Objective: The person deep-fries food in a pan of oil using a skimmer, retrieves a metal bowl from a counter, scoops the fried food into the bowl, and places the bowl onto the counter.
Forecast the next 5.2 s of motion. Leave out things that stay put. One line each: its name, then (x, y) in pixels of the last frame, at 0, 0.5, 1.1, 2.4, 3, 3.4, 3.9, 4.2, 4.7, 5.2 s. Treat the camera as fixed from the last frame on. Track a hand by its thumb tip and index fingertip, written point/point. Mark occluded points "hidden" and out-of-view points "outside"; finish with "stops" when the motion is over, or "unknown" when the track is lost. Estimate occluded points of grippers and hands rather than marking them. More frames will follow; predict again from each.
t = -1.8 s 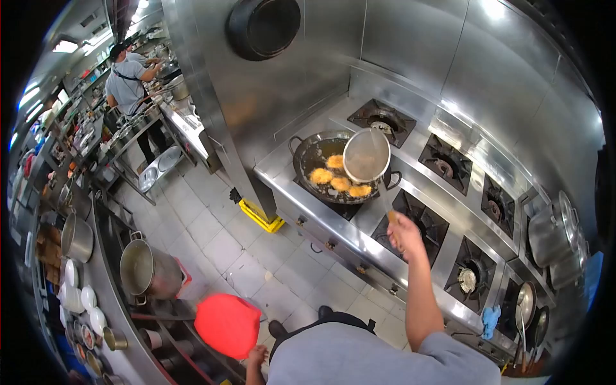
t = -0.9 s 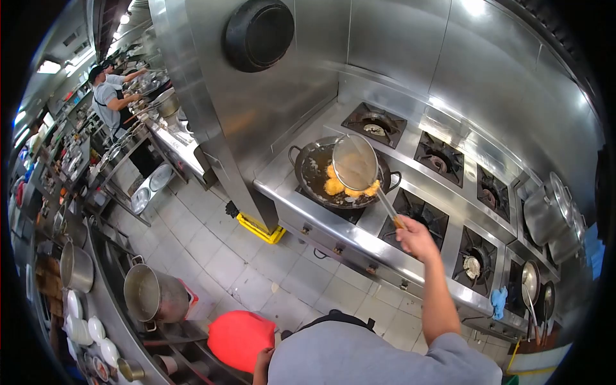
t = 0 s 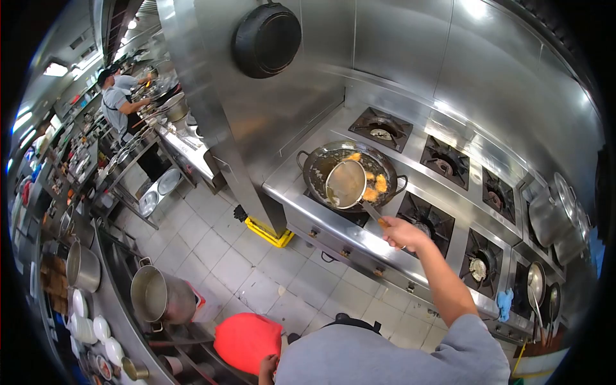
mesh skimmer with wooden handle: (346, 186) (327, 176) (352, 149) (382, 173) (363, 189) (335, 182) (353, 146) (360, 169) (346, 183) (332, 164)
batch of golden fried food pieces: (369, 181) (364, 180) (344, 172) (344, 172) (344, 172) (361, 171) (349, 174) (349, 174) (365, 165) (360, 172)
left hand: (275, 351)/(277, 350) (273, 358)/(275, 360) (275, 365)/(276, 365) (270, 352)/(271, 352) (271, 349)/(272, 349) (271, 353)/(272, 352) (275, 361)/(277, 362) (277, 357)/(279, 358) (269, 344)/(269, 344) (277, 362)/(278, 362)
right hand: (385, 232)/(379, 221) (339, 206)/(339, 205) (356, 188)/(356, 180) (388, 226)/(389, 215) (400, 243)/(400, 227) (359, 225)/(359, 213) (359, 201)/(361, 188) (380, 227)/(380, 211) (375, 238)/(374, 222) (350, 198)/(348, 197)

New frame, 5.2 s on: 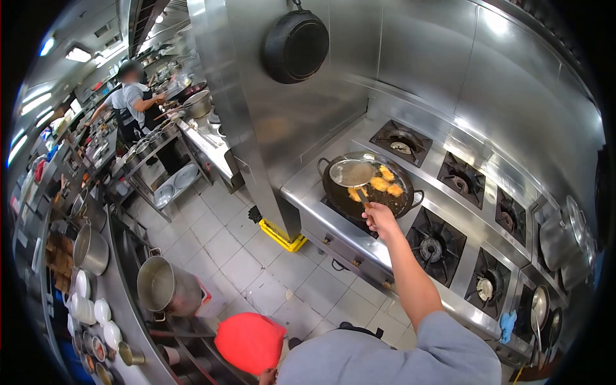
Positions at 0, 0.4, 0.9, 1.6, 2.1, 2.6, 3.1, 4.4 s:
mesh skimmer with wooden handle: (352, 174) (390, 164) (409, 193) (379, 199) (399, 191) (389, 188) (414, 187) (359, 193)
batch of golden fried food pieces: (379, 184) (367, 180) (367, 180) (362, 175) (366, 177) (366, 177) (366, 177) (370, 173)
left hand: (276, 364)/(278, 364) (276, 363)/(277, 363) (269, 353)/(270, 353) (273, 354)/(274, 354) stops
right hand: (367, 209)/(366, 207) (393, 219)/(395, 207) (429, 251)/(432, 235) (410, 249)/(409, 238) (420, 247)/(423, 230) (414, 245)/(416, 231) (428, 240)/(435, 225) (384, 242)/(385, 230)

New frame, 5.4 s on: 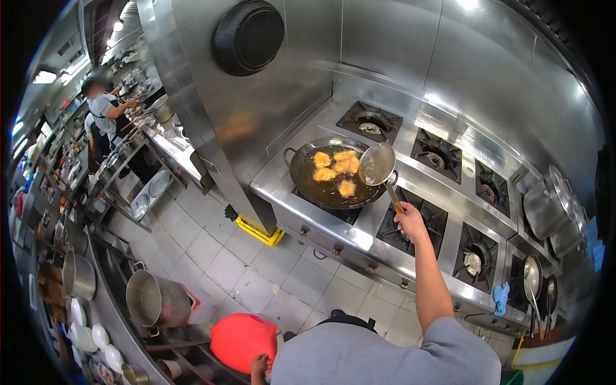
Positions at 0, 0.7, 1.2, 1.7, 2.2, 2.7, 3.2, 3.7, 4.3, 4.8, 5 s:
mesh skimmer with wooden handle: (377, 167) (359, 164) (347, 159) (346, 164) (342, 157) (350, 171) (357, 184) (362, 171) (345, 159) (332, 158) (325, 160)
batch of golden fried food pieces: (338, 168) (330, 173) (326, 174) (326, 176) (326, 176) (327, 179) (329, 177) (329, 180) (327, 181) (323, 185) (324, 188)
right hand: (398, 215)/(400, 202) (390, 205)/(387, 197) (374, 187)/(370, 183) (378, 190)/(375, 187) (367, 183)/(365, 178) (369, 216)/(367, 207) (391, 228)/(385, 221) (395, 202)/(390, 197) (365, 185)/(364, 180) (351, 190)/(350, 180) (349, 194)/(348, 182)

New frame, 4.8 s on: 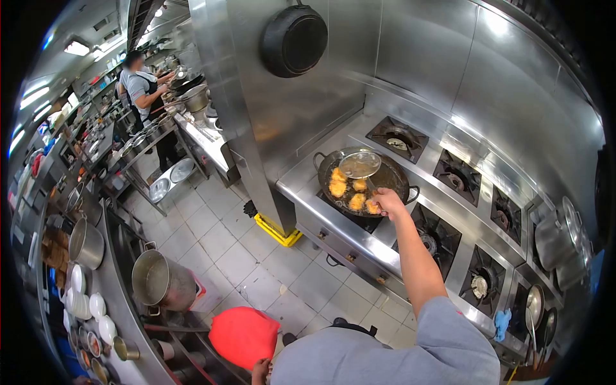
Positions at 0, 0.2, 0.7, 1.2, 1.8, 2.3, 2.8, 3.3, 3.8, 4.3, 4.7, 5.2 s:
mesh skimmer with wooden handle: (361, 167) (354, 167) (370, 168) (380, 193) (357, 187) (347, 177) (355, 164) (350, 167) (350, 190) (385, 189) (361, 192) (343, 174)
batch of golden fried food pieces: (351, 190) (352, 193) (350, 188) (350, 188) (359, 192) (367, 195) (364, 189) (366, 191) (375, 187) (362, 181) (362, 181) (370, 188)
right hand: (375, 198)/(375, 189) (373, 201)/(373, 191) (398, 221)/(397, 209) (419, 251)/(418, 235) (389, 238)/(389, 223) (371, 225)/(372, 213) (366, 200)/(366, 194) (365, 211)/(365, 201) (385, 241)/(383, 227) (427, 245)/(427, 228) (404, 241)/(401, 227) (374, 216)/(371, 208)

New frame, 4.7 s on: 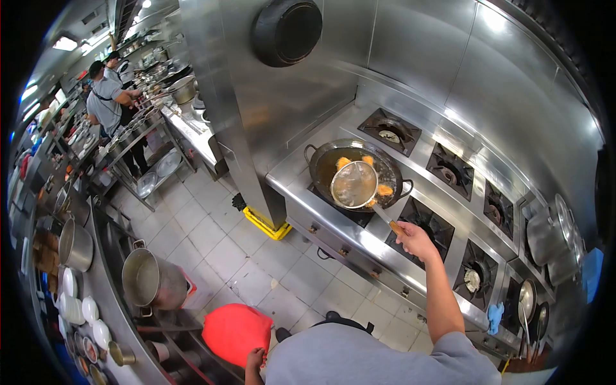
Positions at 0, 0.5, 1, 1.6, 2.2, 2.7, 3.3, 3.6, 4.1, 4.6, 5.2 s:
mesh skimmer with wooden handle: (355, 187) (336, 168) (368, 148) (356, 157) (340, 167) (392, 167) (376, 168) (364, 162) (343, 176) (363, 157) (353, 170)
batch of golden fried food pieces: (363, 179) (365, 183) (358, 180) (365, 180) (367, 184) (369, 189) (369, 189) (369, 189) (371, 181) (368, 191) (370, 187)
right hand: (400, 237)/(397, 223) (368, 211)/(366, 203) (382, 192)/(386, 180) (375, 198)/(376, 189) (368, 210)/(366, 203) (408, 226)/(412, 214) (401, 224)/(404, 212) (389, 213)/(391, 201) (375, 222)/(375, 210) (383, 211)/(384, 200) (381, 214)/(381, 202)

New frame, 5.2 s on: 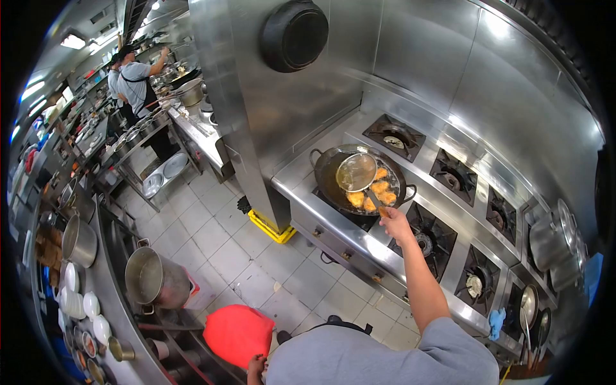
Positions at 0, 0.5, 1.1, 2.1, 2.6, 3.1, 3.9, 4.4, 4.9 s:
mesh skimmer with wooden handle: (357, 174) (349, 170) (370, 171) (365, 165) (372, 171) (348, 178) (398, 178) (378, 188) (359, 191)
batch of golden fried food pieces: (373, 191) (372, 189) (371, 198) (372, 196) (373, 197) (375, 185) (370, 183) (370, 183) (375, 176)
right hand: (383, 217)/(384, 206) (382, 218)/(381, 208) (394, 214)/(396, 201) (387, 216)/(388, 206) (398, 214)/(401, 202) (376, 222)/(376, 212) (411, 236)/(416, 223) (409, 241)/(411, 227) (384, 239)/(384, 227)

